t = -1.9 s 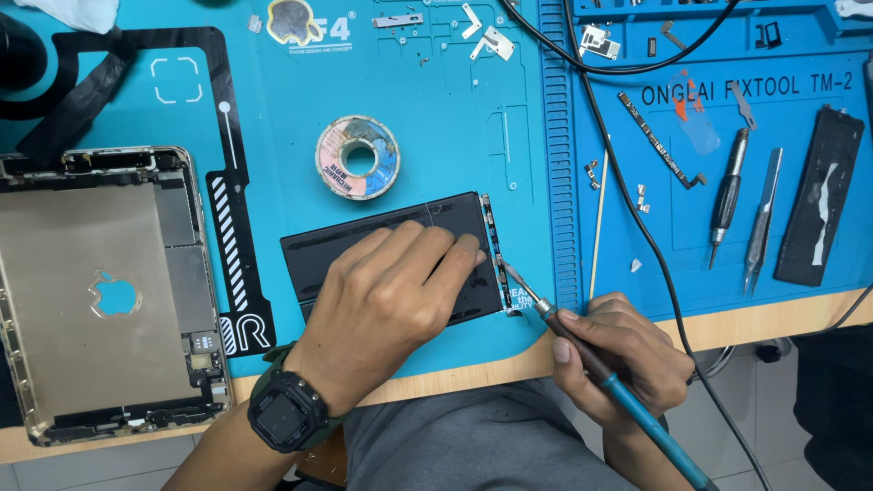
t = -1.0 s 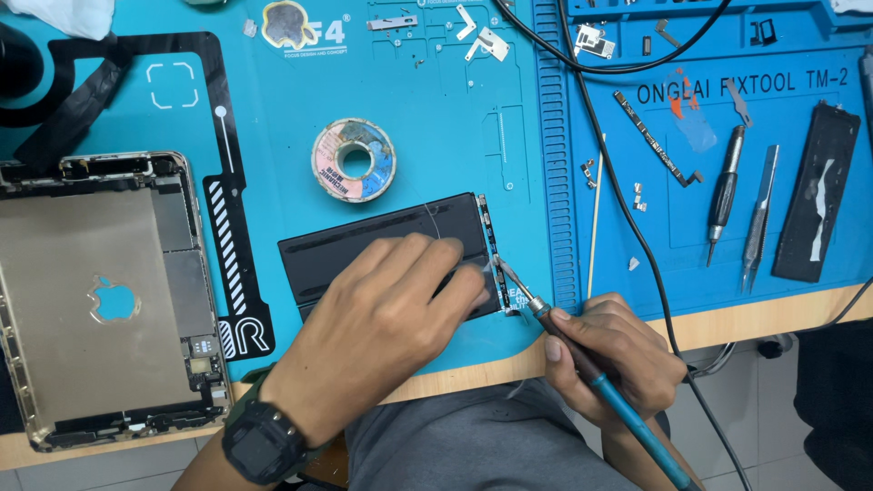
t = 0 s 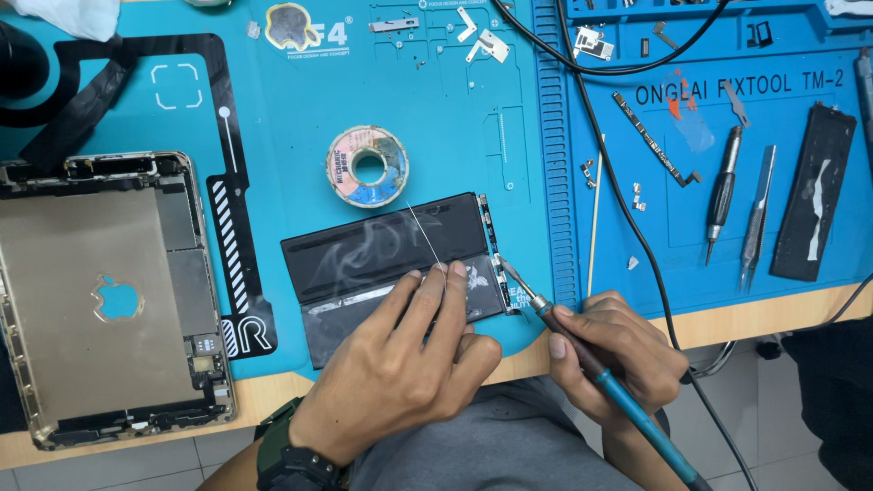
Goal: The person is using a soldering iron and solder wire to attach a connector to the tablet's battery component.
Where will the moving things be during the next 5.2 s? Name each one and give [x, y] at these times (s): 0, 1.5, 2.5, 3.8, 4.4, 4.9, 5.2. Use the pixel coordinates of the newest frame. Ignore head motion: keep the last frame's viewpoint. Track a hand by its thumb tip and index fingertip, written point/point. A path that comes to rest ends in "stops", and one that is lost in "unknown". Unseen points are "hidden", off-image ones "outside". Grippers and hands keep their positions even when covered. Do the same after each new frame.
teal-handled soldering iron: [604, 378] [623, 370] [617, 315] [601, 349] [592, 345] stops
left hand: [490, 333]/[454, 351] [459, 363]/[432, 381] [468, 256]/[495, 203] [446, 220]/[451, 225] stops
right hand: [552, 332]/[561, 320] [573, 322]/[582, 300] [506, 315]/[576, 274] [556, 309]/[567, 290] [545, 304]/[555, 287] stops

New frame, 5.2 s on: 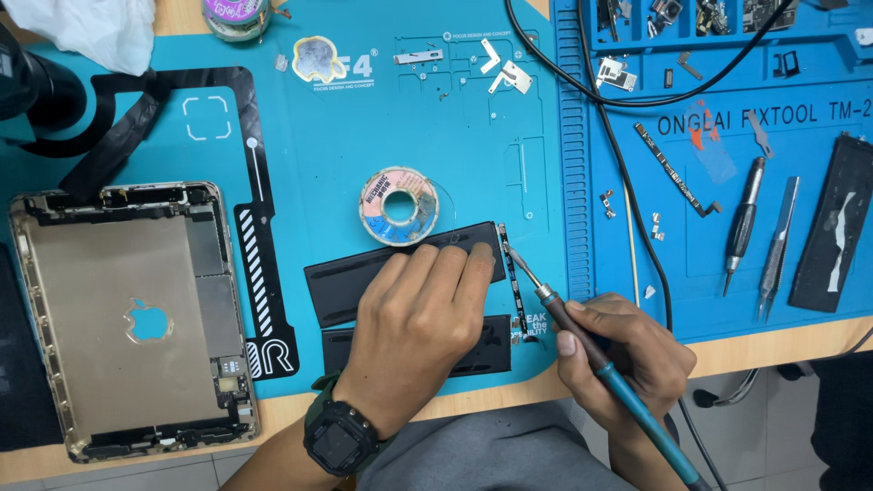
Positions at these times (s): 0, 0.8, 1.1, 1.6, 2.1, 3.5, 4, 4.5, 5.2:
teal-handled soldering iron: [604, 372] [603, 378] [601, 375] [602, 371] [607, 376] outside outside hidden hidden
thin wooden stick: [630, 243] [630, 243] [630, 243] [630, 243] [630, 243] [630, 243] [630, 243] [630, 243] [745, 200]
black battery cell: [402, 273] [402, 273] [402, 274] [401, 271] [401, 273] [396, 292] [395, 277] [403, 288] [400, 283]
left hand: [475, 251]/[477, 254] [480, 243]/[480, 255] [482, 250]/[484, 249] [473, 267]/[500, 235] [490, 269]/[503, 249] [461, 299]/[510, 242] [448, 287]/[510, 238] [447, 293]/[514, 256] [457, 288]/[490, 267]
right hand: [562, 328]/[571, 312] [558, 331]/[570, 316] [558, 330]/[568, 314] [561, 330]/[572, 315] [565, 330]/[575, 316] outside outside outside [733, 239]/[728, 211]

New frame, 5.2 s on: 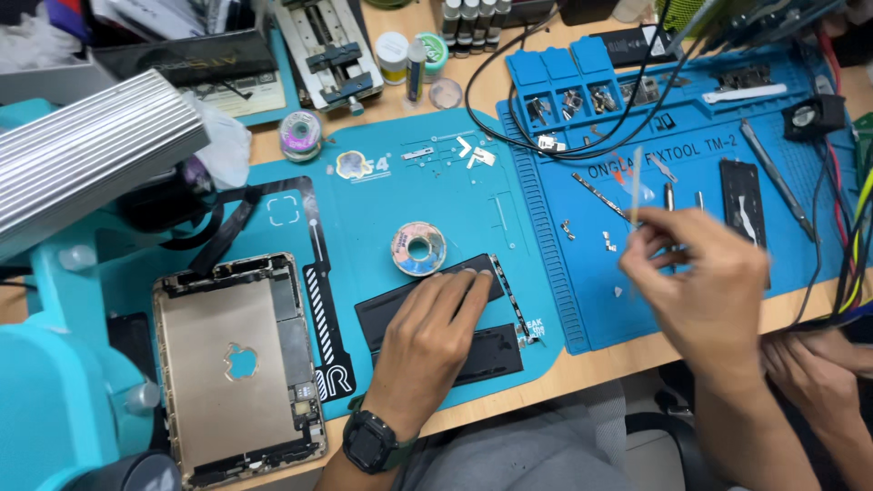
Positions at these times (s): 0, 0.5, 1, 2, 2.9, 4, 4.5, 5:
thin wooden stick: [636, 205] outside [472, 3] [602, 292] [584, 285] [573, 284] [603, 289] [637, 225]
left hand: [468, 296]/[487, 274] [461, 308]/[482, 293] [468, 307]/[483, 298] [457, 290]/[470, 285] [461, 285]/[469, 282] stops
right hand: [642, 231]/[631, 214] outside/[473, 5] [454, 11]/[454, 13] [596, 286]/[601, 290] [570, 277]/[575, 286] [560, 274]/[563, 283] [597, 278]/[605, 288] [645, 219]/[659, 207]

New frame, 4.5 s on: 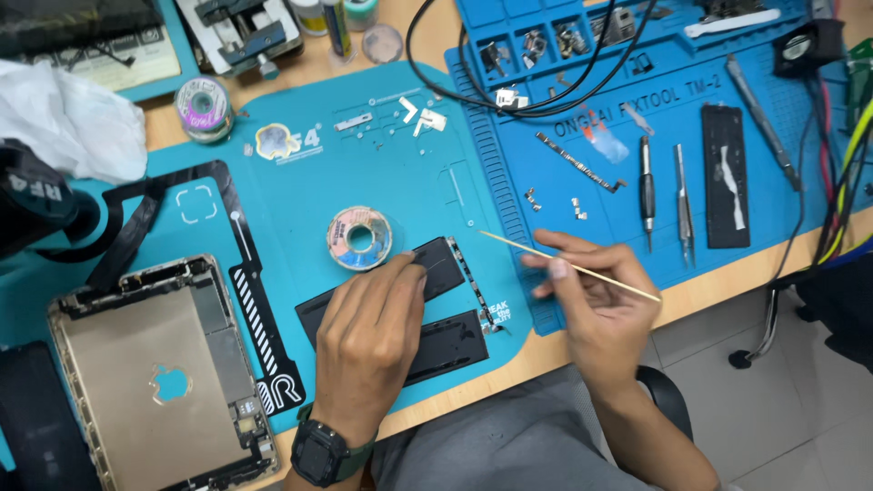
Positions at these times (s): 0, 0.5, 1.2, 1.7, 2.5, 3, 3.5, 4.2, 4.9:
teal-handled soldering iron: hidden hidden outside outside [655, 327] [594, 341] [581, 336] stops
thin wooden stick: [570, 266] [605, 187] stops
black battery cell: [379, 293] [381, 297] [376, 304] [374, 307] [370, 315] [375, 306] stops
left hand: [419, 282]/[419, 271] [415, 289]/[414, 270] [412, 294]/[412, 267] [412, 294]/[413, 275] [415, 268]/[422, 273] [412, 269]/[429, 263] [419, 265]/[429, 261] [422, 259]/[430, 262] [417, 268]/[425, 255]
right hand: [562, 258]/[571, 269] [616, 183]/[631, 167] outside unknown

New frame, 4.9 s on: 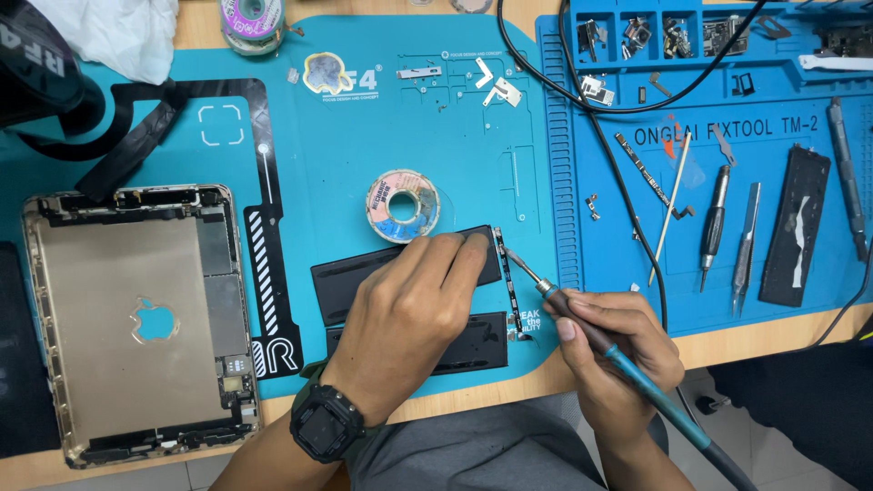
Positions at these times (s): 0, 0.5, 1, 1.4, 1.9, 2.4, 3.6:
teal-handled soldering iron: [619, 360] [617, 360] [617, 365] [615, 365] [614, 367] [625, 360] [676, 379]
left hand: [465, 246]/[477, 235] [469, 248]/[483, 241] [476, 283]/[498, 214] [475, 274]/[496, 220] [475, 268]/[494, 231] [479, 283]/[497, 232] [446, 270]/[463, 231]
right hand: [562, 320]/[574, 307] [560, 319]/[573, 304] [561, 322]/[571, 310] [562, 324]/[573, 312] [564, 327]/[574, 315] [574, 325]/[582, 306] [626, 329]/[628, 303]

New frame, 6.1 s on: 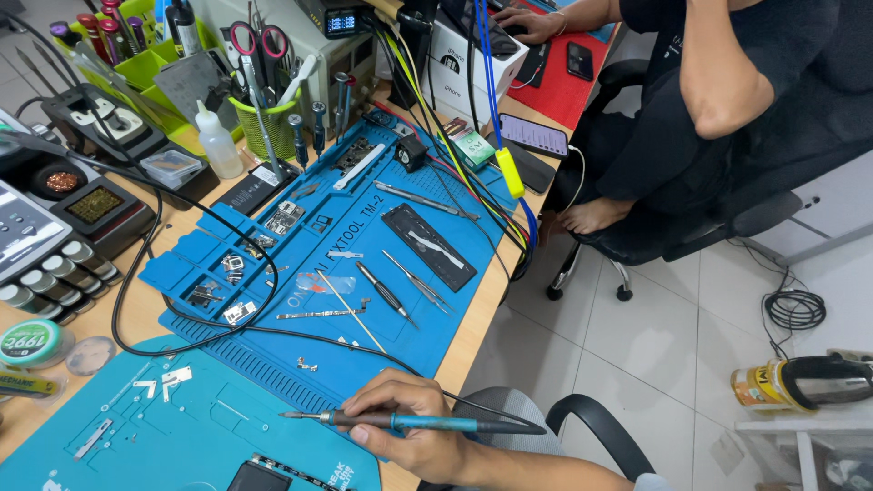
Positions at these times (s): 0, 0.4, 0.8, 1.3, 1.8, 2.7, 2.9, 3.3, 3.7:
teal-handled soldering iron: [406, 421] [405, 419] [410, 421] [402, 429] [382, 437] [373, 448] stops
right hand: [353, 427]/[349, 410] [353, 425]/[349, 408] [357, 427]/[353, 410] [348, 436]/[346, 420] [335, 452]/[334, 438] [327, 462]/[326, 448] stops

